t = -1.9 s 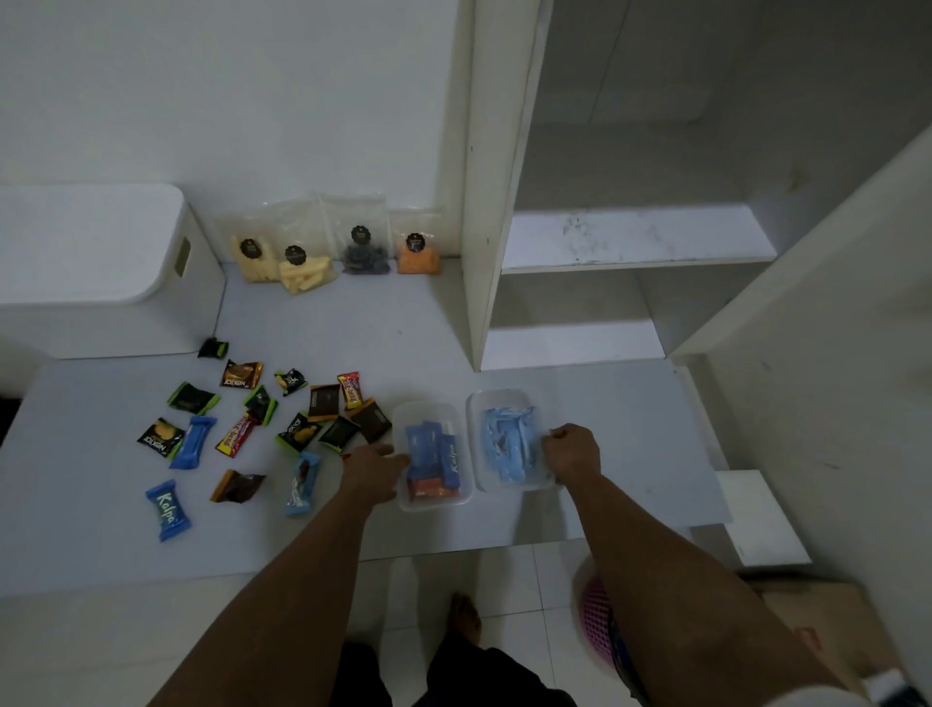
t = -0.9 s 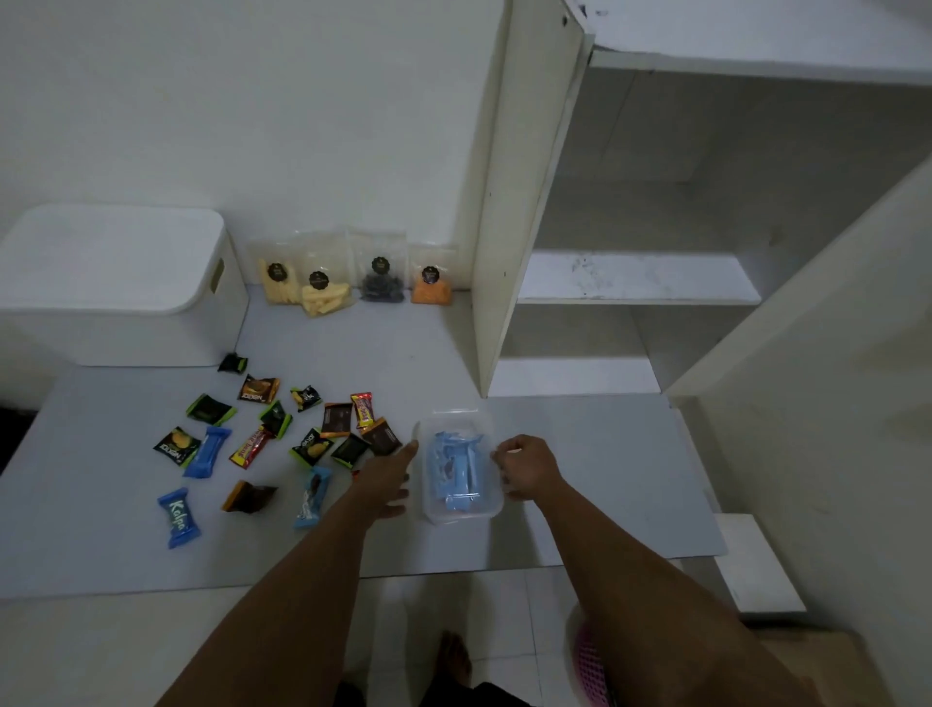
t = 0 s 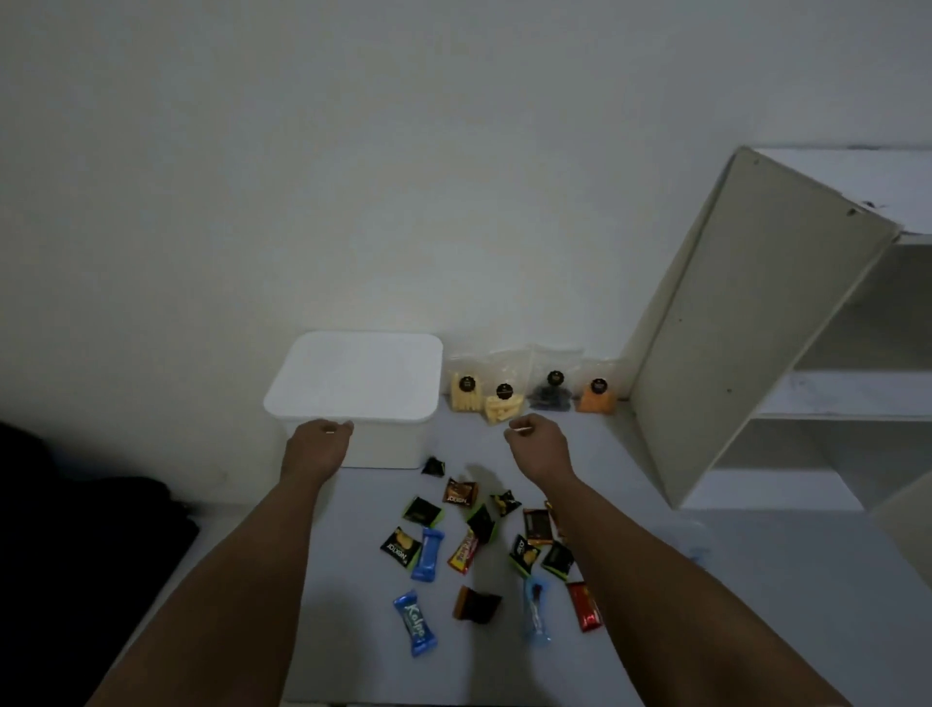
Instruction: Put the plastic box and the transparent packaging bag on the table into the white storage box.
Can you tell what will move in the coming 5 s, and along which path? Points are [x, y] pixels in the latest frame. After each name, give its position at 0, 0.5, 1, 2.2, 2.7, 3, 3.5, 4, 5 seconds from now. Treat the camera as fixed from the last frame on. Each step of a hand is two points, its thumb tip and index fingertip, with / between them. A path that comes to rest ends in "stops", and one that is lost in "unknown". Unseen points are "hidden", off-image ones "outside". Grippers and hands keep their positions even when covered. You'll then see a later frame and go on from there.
white storage box lid: [357, 376] [360, 380] [357, 373] [564, 455] [570, 452] [572, 449] [564, 447] stops
clear bag of yellow sticks: [466, 388] [466, 388] [466, 388] [466, 388] [466, 388] [466, 388] [466, 388] [466, 390] [355, 335]
clear bag of pale yellow chips: [504, 396] [504, 396] [504, 396] [504, 396] [504, 396] [504, 396] [504, 396] [501, 396] [397, 344]
left hand: [349, 421]/[342, 432] [298, 389]/[276, 382] [286, 361]/[278, 382] [499, 447]/[488, 459] [524, 446]/[500, 451] [526, 437]/[505, 437] [460, 367]/[459, 355] [448, 352]/[450, 358] [343, 301]/[340, 298]
right hand: [509, 432]/[510, 429] [430, 372]/[443, 378] [423, 368]/[425, 373] [647, 457]/[648, 468] [633, 459]/[646, 451] [626, 444]/[642, 433] [531, 359]/[523, 340] [527, 370]/[522, 365] [404, 295]/[405, 296]

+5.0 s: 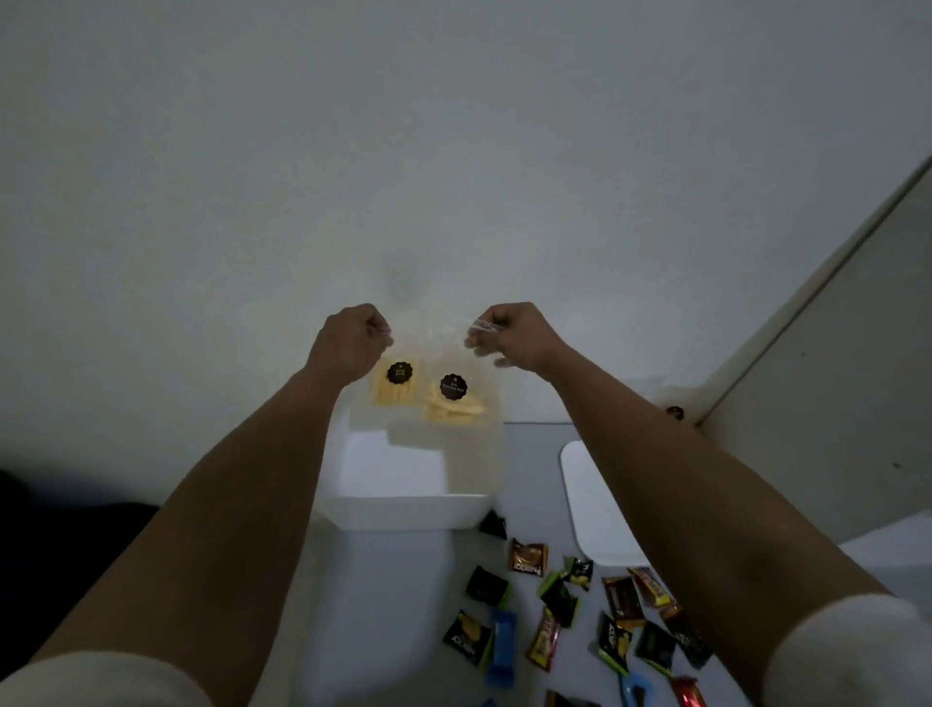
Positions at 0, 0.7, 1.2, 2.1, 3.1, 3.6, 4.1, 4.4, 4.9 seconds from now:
clear bag of yellow sticks: [398, 375] [380, 429] [371, 428] [355, 425] stops
clear bag of pale yellow chips: [456, 391] [405, 432] stops
clear bag of dark snacks: [621, 415] [621, 415] [621, 415] [624, 415] [585, 356] [414, 384] [406, 445] [412, 450] [418, 442]
clear bag of orange snacks: [674, 411] [674, 411] [674, 411] [673, 420] [658, 386] [492, 403] [465, 443] [462, 453] [459, 451]
left hand: [389, 341]/[385, 338] [352, 402]/[348, 385] [399, 385]/[393, 369] [627, 401]/[607, 402] [584, 332]/[589, 338] [395, 359]/[406, 364] [392, 412]/[394, 425] [399, 419]/[400, 430] [403, 416]/[406, 419]
right hand: [474, 339]/[475, 339] [416, 397]/[417, 389] [474, 381]/[470, 361] [683, 408]/[698, 405] [685, 358]/[681, 351] [492, 360]/[497, 363] [455, 396]/[457, 406] stops

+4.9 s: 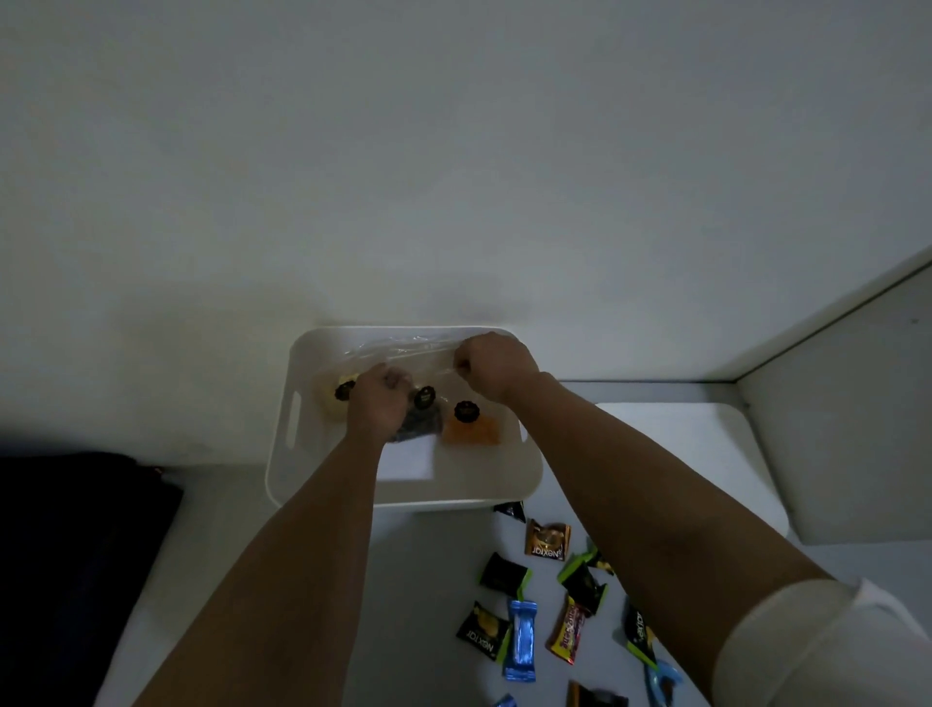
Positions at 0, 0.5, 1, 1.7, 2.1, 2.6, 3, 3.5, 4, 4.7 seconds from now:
clear plastic box with light blue packets: [851, 647] [851, 647] [851, 647] [900, 689] [893, 697] [836, 610] [672, 476] [481, 434] [467, 429] [460, 421]
clear plastic box with blue and red packets: hidden hidden hidden [881, 704] outside [861, 655] [694, 525] [483, 490] [469, 474] [459, 467]
left hand: [404, 387]/[408, 390] [393, 395]/[356, 379] [575, 435]/[565, 438] [852, 666]/[845, 680] [864, 639]/[842, 671] [821, 567]/[776, 591] [618, 431]/[609, 481] [440, 393]/[437, 423] [447, 405]/[428, 421] [446, 447]/[438, 456]
right hand: [469, 365]/[461, 372] [494, 365]/[476, 354] [681, 470]/[679, 448] [919, 658]/[930, 623] [908, 661]/[878, 659] [861, 566]/[812, 574] [709, 420]/[672, 440] [507, 422]/[516, 435] [488, 414]/[496, 414] [465, 444]/[487, 443]

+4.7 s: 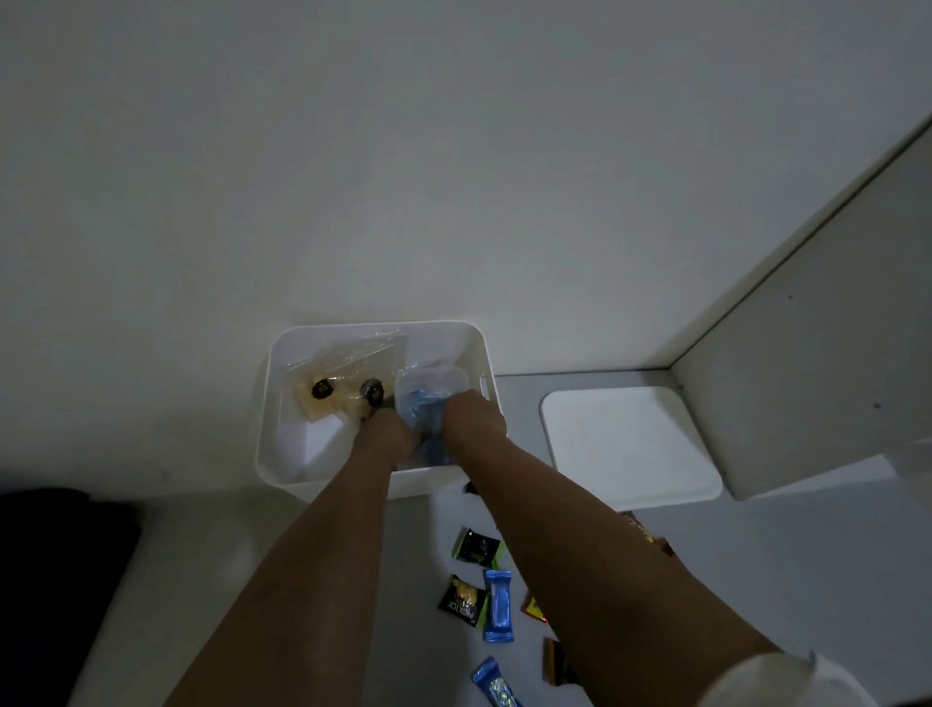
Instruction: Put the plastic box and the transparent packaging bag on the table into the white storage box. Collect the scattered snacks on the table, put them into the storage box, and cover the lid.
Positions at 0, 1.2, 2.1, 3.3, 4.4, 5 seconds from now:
handful of blue, black and brown snack packets: [497, 605] [497, 605] [535, 615] [525, 561] [332, 450] [329, 434]
handful of dark and red snack packets: [664, 581] [664, 581] [629, 592] [648, 542] [369, 428] hidden
left hand: [418, 431]/[411, 440] outside/[476, 639] [600, 668]/[562, 602] [571, 593]/[547, 580] [336, 432]/[322, 397] [463, 472]/[451, 452]
right hand: [436, 424]/[455, 424] outside/[720, 594] [624, 625]/[623, 586] [656, 537]/[674, 548] [346, 383]/[354, 406] [562, 423]/[557, 437]

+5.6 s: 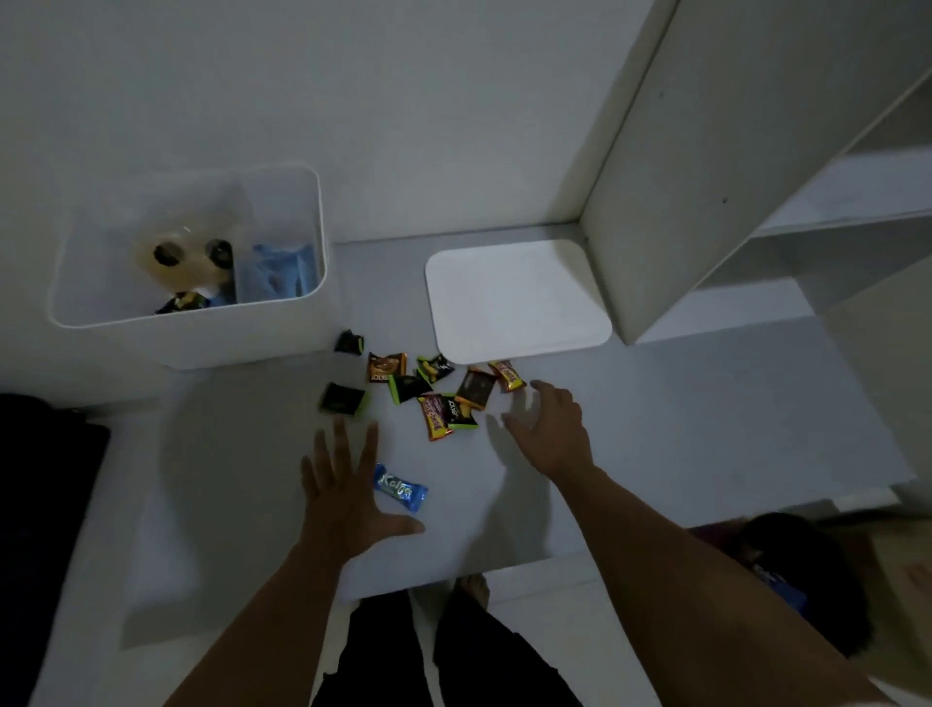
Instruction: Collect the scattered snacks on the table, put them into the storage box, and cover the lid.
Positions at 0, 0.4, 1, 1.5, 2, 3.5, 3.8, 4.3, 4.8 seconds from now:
handful of black-green, brown and blue snack packets: [374, 389] [381, 398] [408, 401] [396, 421] [390, 384] [377, 392] [386, 411] [396, 430] [206, 261]
handful of red, yellow and black snack packets: [465, 399] [459, 401] [473, 416] [498, 398] [458, 410] [431, 390] [443, 403] [446, 403] [344, 258]
left hand: [424, 530]/[367, 430] [426, 460]/[379, 380] [426, 419]/[416, 395] [405, 435]/[397, 412] [396, 403]/[389, 385] [385, 401]/[374, 387] [388, 426]/[382, 407] [390, 469]/[390, 444] [199, 301]/[178, 263]
right hand: [501, 416]/[534, 386] [429, 430]/[456, 364] [459, 423]/[474, 410] [478, 392]/[500, 408] [435, 418]/[452, 392] [431, 391]/[435, 378] [446, 404]/[449, 391] [447, 408]/[454, 406] [330, 270]/[346, 265]

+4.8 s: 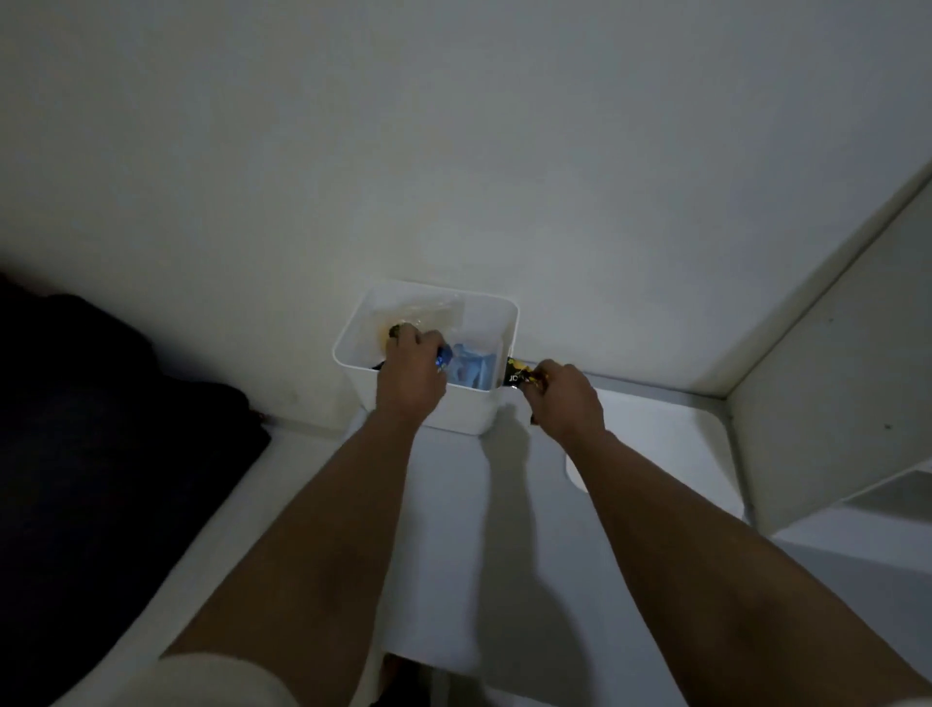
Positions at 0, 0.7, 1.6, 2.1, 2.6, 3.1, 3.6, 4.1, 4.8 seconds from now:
white storage box lid: [663, 452] [663, 452] [663, 452] [646, 447] [651, 462] [659, 429] [574, 316] [425, 312] [424, 329]
handful of black-green, brown and blue snack packets: [435, 351] [405, 357] [393, 377] [393, 377] [393, 377] [393, 377] [393, 377] hidden hidden
handful of red, yellow and black snack packets: [524, 376] [436, 363] [407, 373] [407, 373] [407, 373] [407, 373] [407, 373] hidden hidden
left hand: [437, 378]/[435, 351] [403, 332]/[398, 310] [618, 404]/[611, 390] [601, 446]/[577, 421] [591, 440]/[575, 454] [588, 414]/[568, 420] [485, 288]/[480, 305] [343, 307]/[350, 312] [351, 324]/[347, 312]
right hand: [524, 384]/[534, 383] [413, 331]/[430, 328] [683, 422]/[701, 421] [701, 480]/[726, 479] [755, 503]/[742, 501] [762, 455]/[770, 451] [675, 348]/[679, 343] [510, 336]/[513, 334] [504, 349]/[511, 350]

